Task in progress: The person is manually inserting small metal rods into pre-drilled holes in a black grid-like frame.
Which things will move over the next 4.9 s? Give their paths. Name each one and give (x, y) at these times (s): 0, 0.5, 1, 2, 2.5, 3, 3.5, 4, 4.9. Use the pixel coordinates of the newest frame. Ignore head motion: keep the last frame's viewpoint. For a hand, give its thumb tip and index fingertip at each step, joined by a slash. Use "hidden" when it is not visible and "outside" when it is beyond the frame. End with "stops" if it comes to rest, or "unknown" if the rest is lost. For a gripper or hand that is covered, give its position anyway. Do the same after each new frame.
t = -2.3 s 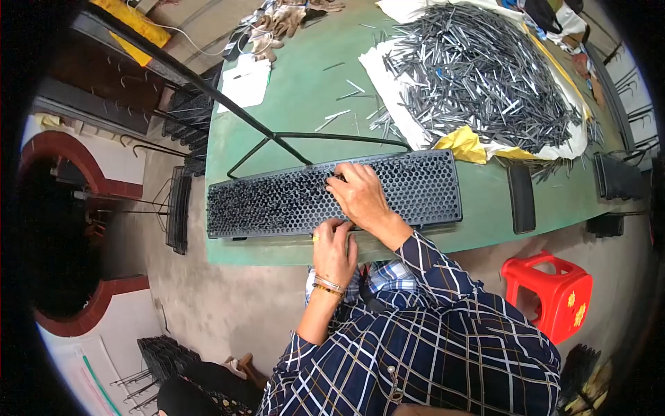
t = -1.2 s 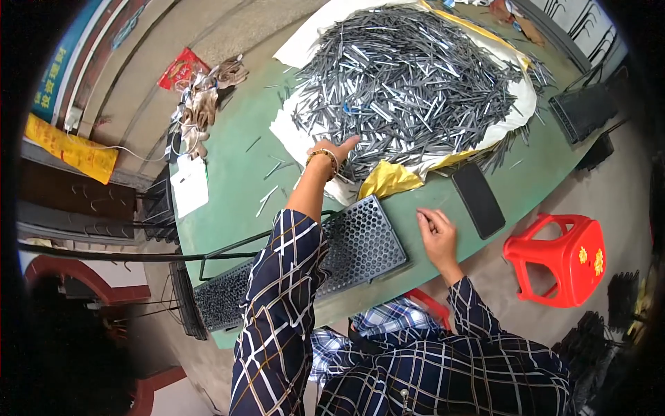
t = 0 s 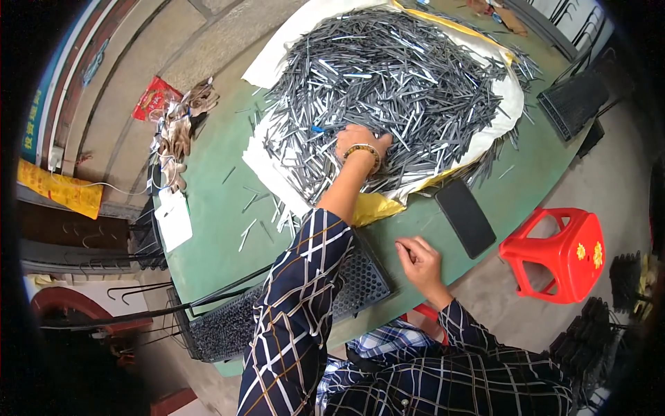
bundle of metal rods: hidden hidden (352, 130) (331, 151) (334, 133) (331, 137) (334, 132) (356, 138) (343, 159)
left hand: (390, 139)/(350, 135) (395, 142)/(347, 127) (351, 127)/(342, 130) (320, 125)/(324, 128) (356, 125)/(339, 122) (349, 133)/(318, 119) (350, 129)/(326, 119) (281, 111)/(287, 115) (336, 131)/(348, 131)
right hand: (400, 246)/(400, 243) (400, 247)/(401, 242) (399, 246)/(399, 243) (402, 244)/(402, 242) (383, 133)/(359, 128) (356, 134)/(333, 134) (352, 130)/(335, 130) (373, 119)/(364, 118) (349, 131)/(347, 130)

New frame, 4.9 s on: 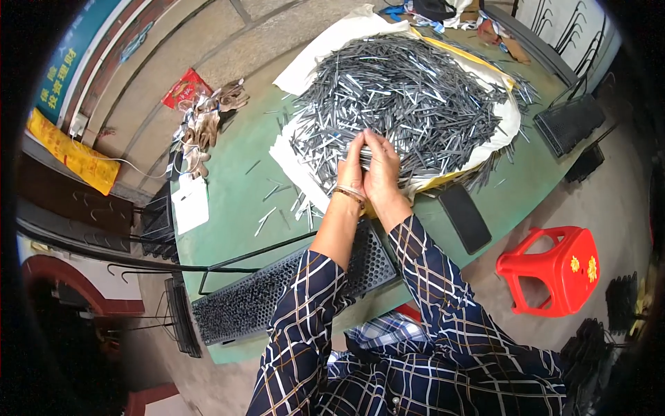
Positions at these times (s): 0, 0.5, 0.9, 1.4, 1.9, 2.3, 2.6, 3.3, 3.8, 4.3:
bundle of metal rods: (362, 157) (352, 162) (327, 183) (319, 313) (314, 344) (314, 339) (302, 341) (297, 351) stops
small metal rod: hidden hidden hidden hidden (301, 321) (303, 315) (270, 302) (256, 313) (257, 314) hidden
left hand: (358, 133)/(367, 136) (334, 140)/(343, 139) (346, 172)/(343, 168) (325, 309)/(331, 302) (322, 346)/(327, 332) (322, 343)/(324, 321) (309, 344)/(307, 322) (303, 352)/(300, 330) stops
right hand: (369, 133)/(367, 133) (365, 140)/(362, 138) (363, 167)/(342, 160) (311, 271)/(309, 273) (300, 313)/(300, 308) (300, 305)/(299, 301) (266, 298)/(262, 291) (261, 311)/(251, 307) (262, 314)/(255, 309) (256, 298)/(259, 295)

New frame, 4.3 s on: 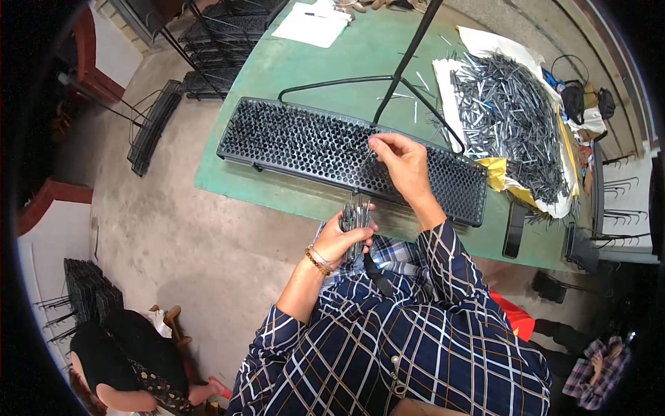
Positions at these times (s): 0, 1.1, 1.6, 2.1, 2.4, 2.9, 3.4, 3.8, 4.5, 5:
small metal rod: hidden hidden hidden hidden hidden (376, 164) (368, 152) (363, 155) hidden hidden
left hand: (372, 232)/(373, 208) (376, 234)/(380, 217) (374, 229)/(378, 214) (367, 227)/(370, 215) (367, 225)/(368, 213) (371, 219)/(372, 209) (370, 222)/(372, 213) (371, 223)/(369, 213) (367, 218)/(366, 209) (372, 226)/(373, 214)
right hand: (371, 146)/(369, 146) (359, 191)/(358, 193) (375, 144)/(374, 136) (369, 151)/(370, 143) (365, 165)/(366, 156) (386, 150)/(380, 148) (373, 151)/(372, 143) (367, 162)/(370, 153) (379, 156)/(377, 153) (373, 150)/(373, 145)

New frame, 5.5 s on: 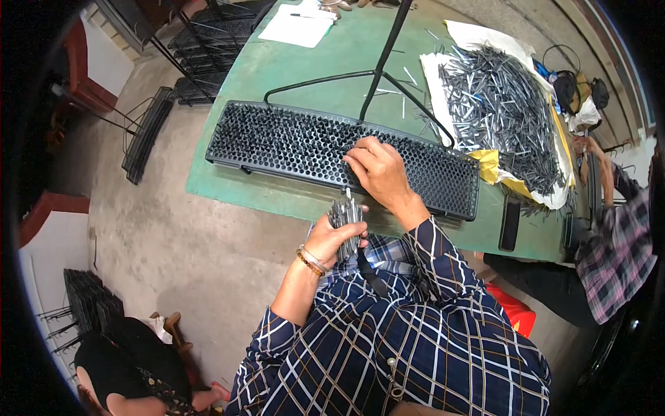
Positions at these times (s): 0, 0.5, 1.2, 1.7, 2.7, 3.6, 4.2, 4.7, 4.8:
bundle of metal rods: (346, 224) (344, 224) (339, 222) (336, 221) (331, 219) (326, 214) (321, 213) (318, 212) (315, 214)
left hand: (363, 225)/(366, 210) (362, 228)/(363, 210) (356, 222)/(358, 207) (354, 222)/(357, 206) (348, 220)/(348, 201) (341, 213)/(338, 199) (336, 213)/(331, 199) stops
right hand: (351, 161)/(353, 156) (345, 175)/(347, 172) (336, 157)/(337, 151) (342, 170)/(343, 166) (355, 140)/(356, 137) (354, 151)/(354, 147) (355, 156)/(354, 151) (343, 162)/(346, 155) (342, 162)/(345, 154)

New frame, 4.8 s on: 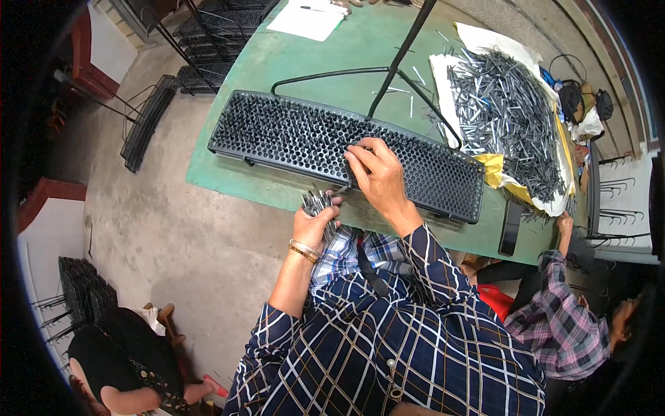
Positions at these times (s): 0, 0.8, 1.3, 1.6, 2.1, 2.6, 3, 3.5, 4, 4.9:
bundle of metal rods: (319, 209) (318, 217) (326, 218) (323, 222) (327, 222) (329, 220) (329, 221) (321, 215) (325, 222) (334, 224)
left hand: (336, 209)/(332, 194) (336, 219)/(335, 198) (345, 220)/(343, 199) (341, 223)/(340, 203) (343, 221)/(343, 202) (346, 221)/(345, 201) (345, 220)/(345, 200) (335, 212)/(333, 190) (340, 215)/(337, 196) (351, 225)/(348, 200)
right hand: (351, 158)/(354, 150) (369, 170)/(368, 165) (357, 166)/(357, 159) (350, 161)/(352, 159) (363, 159)/(366, 157) (365, 162)/(367, 158) (363, 165)/(360, 157) (352, 186)/(347, 173) (346, 154)/(343, 137) (343, 164)/(340, 149)

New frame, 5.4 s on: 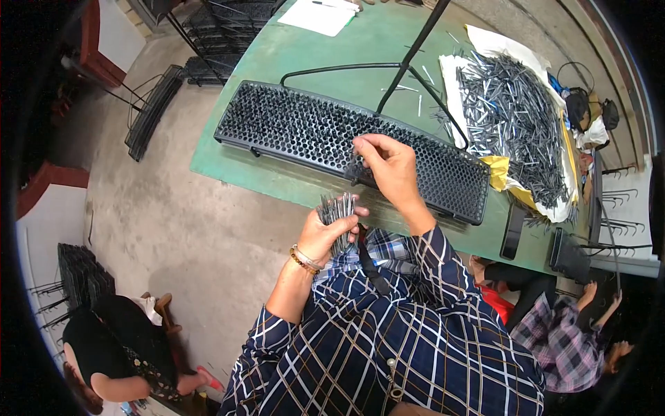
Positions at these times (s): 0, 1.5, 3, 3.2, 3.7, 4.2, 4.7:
small metal rod: hidden hidden (350, 201) (354, 185) (354, 157) hidden hidden
left hand: (355, 218)/(357, 199) (354, 212)/(355, 201) (351, 212)/(353, 203) (346, 207)/(350, 201) (348, 211)/(350, 204) stops
right hand: (357, 147)/(355, 146) (364, 142)/(364, 138) (347, 189)/(348, 191) (358, 166)/(358, 168) (359, 150)/(361, 146) (352, 163)/(354, 157) (354, 162)/(356, 156)

